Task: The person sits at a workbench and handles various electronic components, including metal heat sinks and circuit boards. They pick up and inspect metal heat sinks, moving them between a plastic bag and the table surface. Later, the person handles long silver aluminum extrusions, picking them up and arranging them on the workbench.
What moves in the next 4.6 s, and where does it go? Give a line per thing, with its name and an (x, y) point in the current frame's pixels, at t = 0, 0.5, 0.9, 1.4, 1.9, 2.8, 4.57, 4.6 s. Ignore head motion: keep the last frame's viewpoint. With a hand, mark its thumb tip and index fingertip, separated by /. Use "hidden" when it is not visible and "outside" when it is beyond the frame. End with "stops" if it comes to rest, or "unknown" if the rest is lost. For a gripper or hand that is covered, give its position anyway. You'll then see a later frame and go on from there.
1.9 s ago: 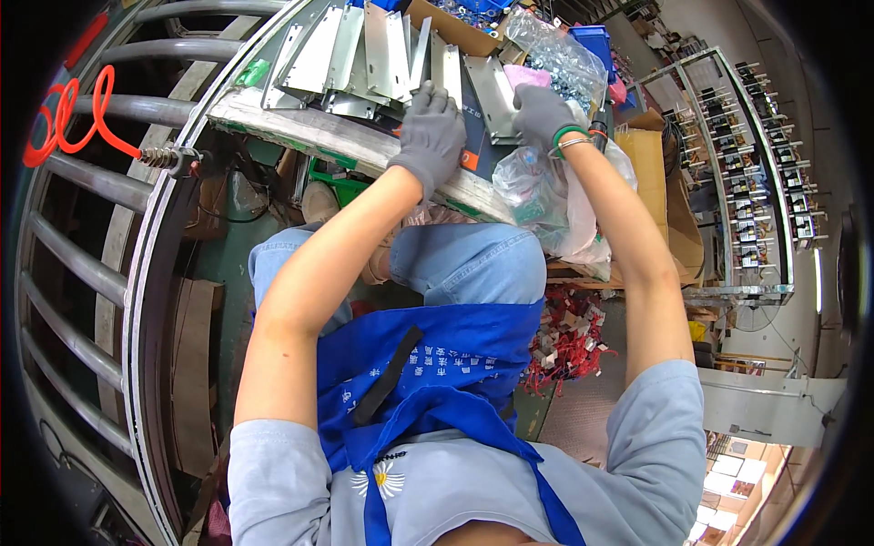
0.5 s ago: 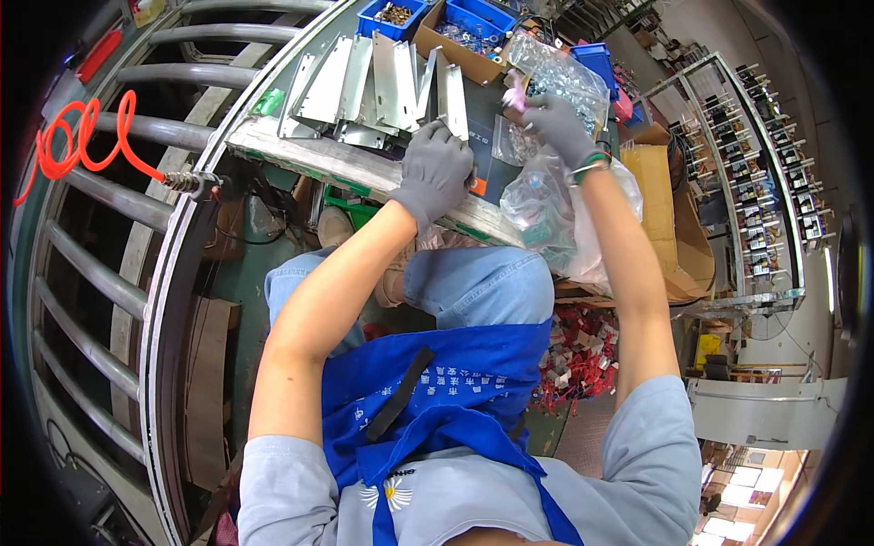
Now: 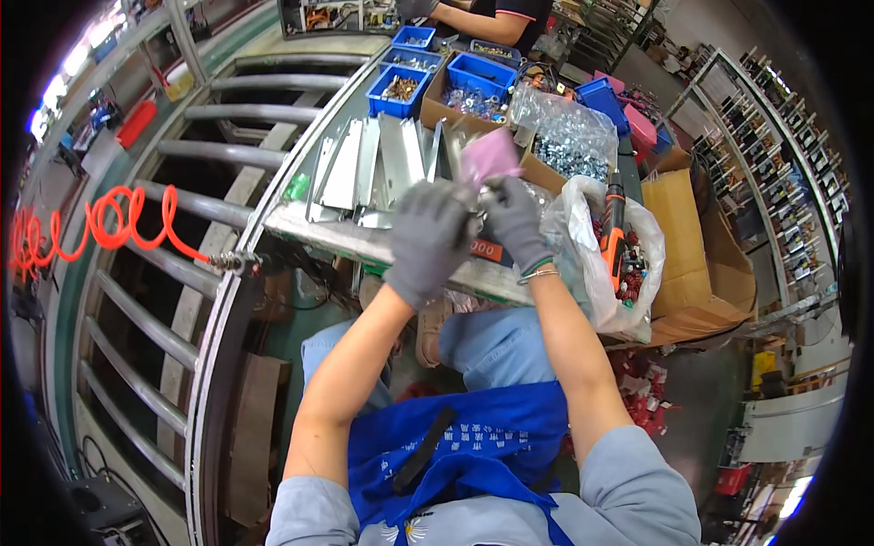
pink plastic wrap: (489, 157) (499, 104) stops
pile of silver metal brackets: (376, 164) (376, 164) (420, 171) (392, 164) stops
silver metal bracket: (462, 164) (458, 176) (473, 170) (539, 155) (470, 150) (426, 145) (437, 161) (433, 163)
left hand: (462, 214)/(458, 190) (328, 171)/(305, 160) (399, 178)/(388, 140) (357, 166)/(338, 160) (425, 164)/(393, 132) (458, 185)/(443, 168) (453, 216)/(428, 185) (455, 221)/(430, 188)
right hand: (485, 193)/(489, 184) (468, 207)/(487, 181) (488, 208)/(491, 192) (537, 183)/(526, 174) (484, 196)/(479, 173) (473, 185)/(463, 188) (450, 211)/(451, 173) (453, 213)/(451, 176)

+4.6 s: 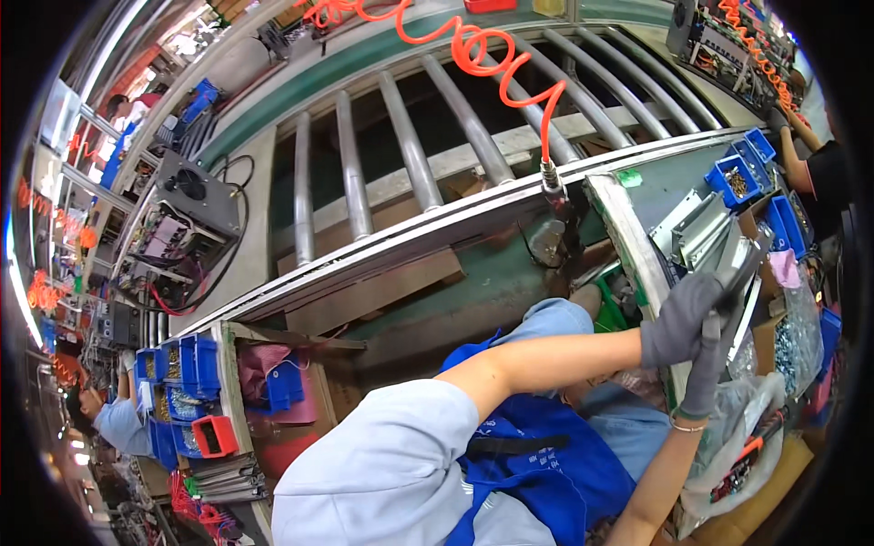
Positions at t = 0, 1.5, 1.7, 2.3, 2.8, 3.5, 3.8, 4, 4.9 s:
silver metal bracket: (739, 270) (743, 254) (775, 296) (722, 259) (725, 275) (742, 285) (757, 298) (769, 349) (757, 329)
silver metal bracket: hidden (747, 315) (747, 315) (747, 315) (747, 301) (764, 304) (764, 306) (761, 310) (749, 322)
left hand: (719, 325)/(729, 286) (669, 306)/(675, 257) (706, 348)/(724, 285) (685, 293)/(689, 273) (712, 308)/(719, 300) (735, 338)/(733, 306) (731, 383)/(745, 308) (738, 378)/(750, 323) (723, 388)/(720, 379)
right hand: (718, 317)/(732, 289) (715, 307)/(731, 305) (742, 323)/(752, 318) (706, 318)/(731, 305) (733, 304)/(747, 315) (753, 323)/(756, 307) (744, 327)/(750, 308) (754, 348)/(756, 337) (746, 331)/(751, 328)

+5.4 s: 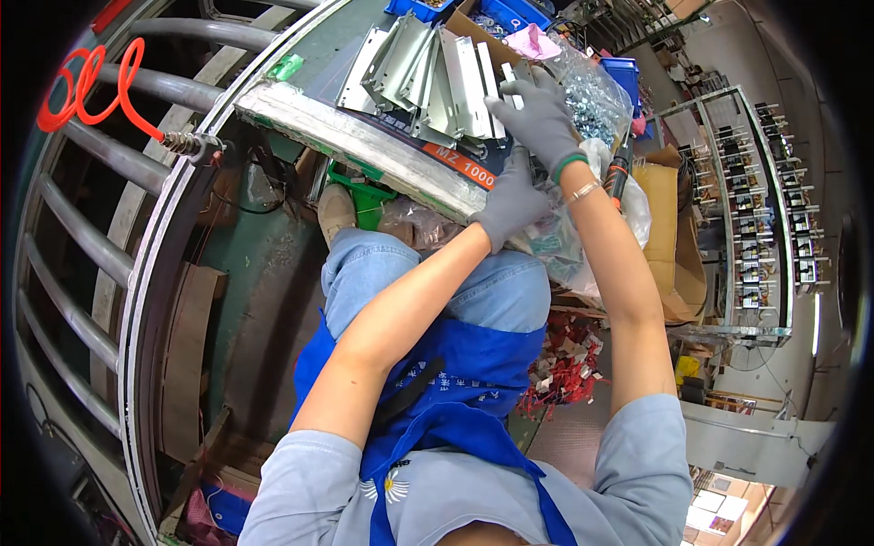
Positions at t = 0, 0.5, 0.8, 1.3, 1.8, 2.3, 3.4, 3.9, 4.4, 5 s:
silver metal bracket: (544, 108) (553, 102) (555, 100) (558, 98) (559, 86) (557, 99) (559, 101) (557, 94) stops
left hand: (558, 189)/(520, 141) (560, 181)/(532, 144) (553, 183)/(528, 146) (554, 197)/(528, 153) (547, 164)/(518, 142) (544, 178)/(527, 149) (547, 199)/(523, 156) (553, 190)/(526, 152) (483, 139)/(493, 148) (488, 126)/(473, 129)
right hand: (496, 104)/(519, 93) (535, 116)/(551, 118) (482, 109)/(503, 93) (491, 112)/(505, 99) (523, 120)/(535, 119) (464, 95)/(490, 97) (477, 140)/(480, 100) (504, 129)/(506, 107) (514, 148)/(517, 126) (496, 146)/(505, 129)

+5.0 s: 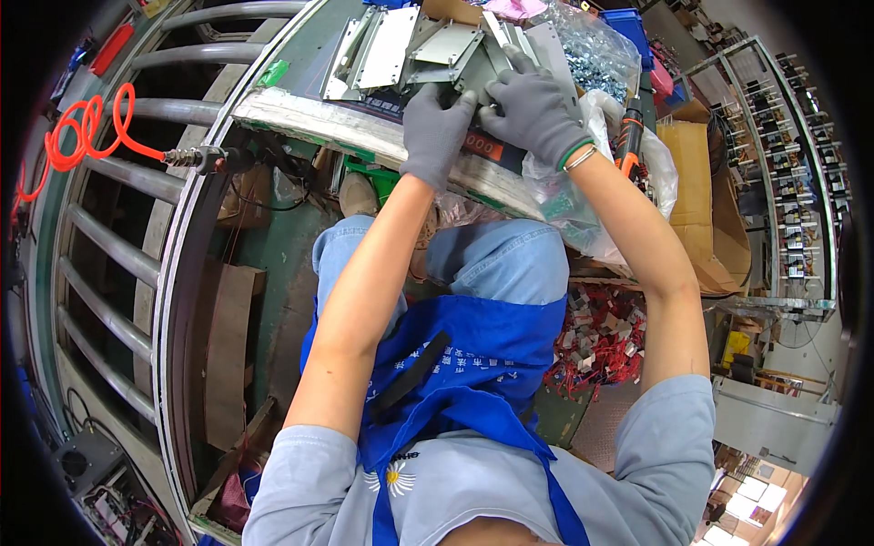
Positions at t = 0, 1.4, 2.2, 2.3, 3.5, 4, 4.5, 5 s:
left hand: (478, 93)/(466, 100) (533, 141)/(525, 115) (510, 102)/(490, 81) (516, 108)/(501, 85) (540, 116)/(506, 100) (537, 114)/(507, 103) (535, 118)/(522, 112) (540, 117)/(499, 88)
right hand: (493, 114)/(501, 95) (471, 79)/(454, 57) (510, 122)/(510, 109) (466, 94)/(475, 80) (462, 79)/(451, 70) (406, 68)/(436, 60) (381, 54)/(409, 26) (464, 55)/(431, 21)

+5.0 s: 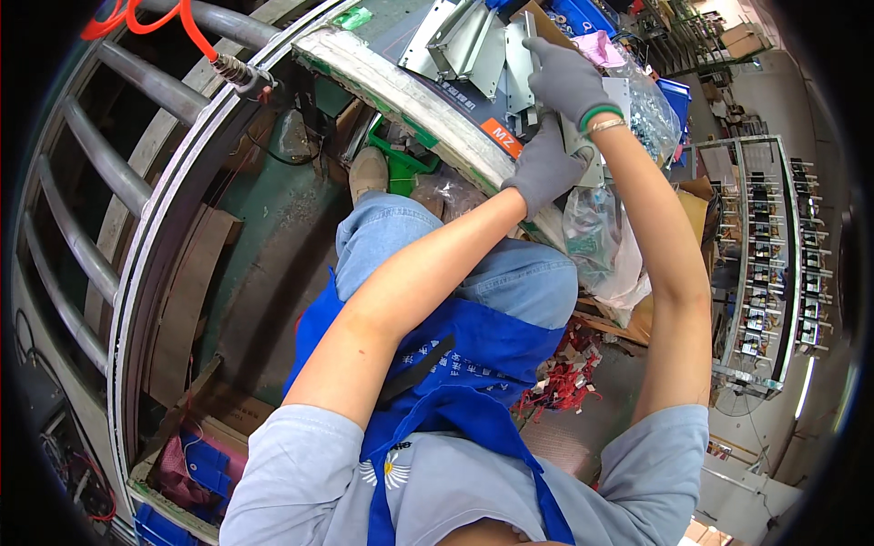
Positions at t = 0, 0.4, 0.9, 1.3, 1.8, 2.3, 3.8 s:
silver metal bracket: (617, 96) (617, 96) hidden hidden hidden hidden (607, 118)
left hand: (587, 155)/(555, 114) (585, 155)/(555, 120) (590, 154)/(558, 112) (588, 155)/(549, 114) (588, 154)/(547, 114) (587, 154)/(559, 120) (560, 139)/(534, 115)
right hand: (538, 72)/(519, 28) (510, 68)/(493, 58) (539, 68)/(500, 30) (493, 60)/(454, 47) (506, 55)/(494, 41) (532, 68)/(492, 49) (601, 120)/(614, 101)

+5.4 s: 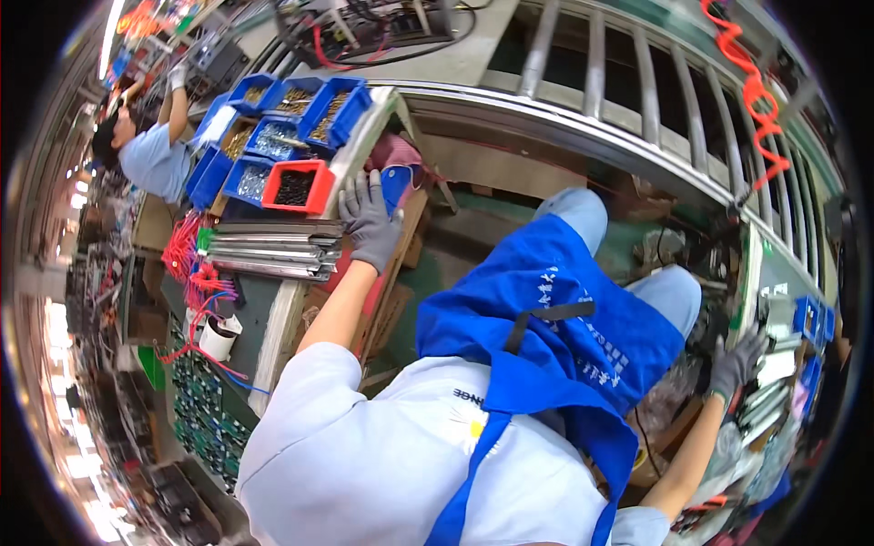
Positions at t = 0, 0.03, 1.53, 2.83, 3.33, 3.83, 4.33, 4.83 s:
left hand: (398, 213)/(372, 172) (394, 212)/(366, 173) (446, 489)/(428, 507) (245, 478)/(246, 487) (262, 477)/(255, 486) (270, 500)/(260, 493) (236, 488)/(228, 493) (209, 455)/(204, 462)
right hand: (726, 339)/(759, 322) (727, 338)/(759, 320) (350, 346)/(313, 325) (295, 386)/(261, 358) (295, 391)/(265, 363) (278, 385)/(255, 358) (263, 338)/(277, 317) (262, 342)/(276, 323)

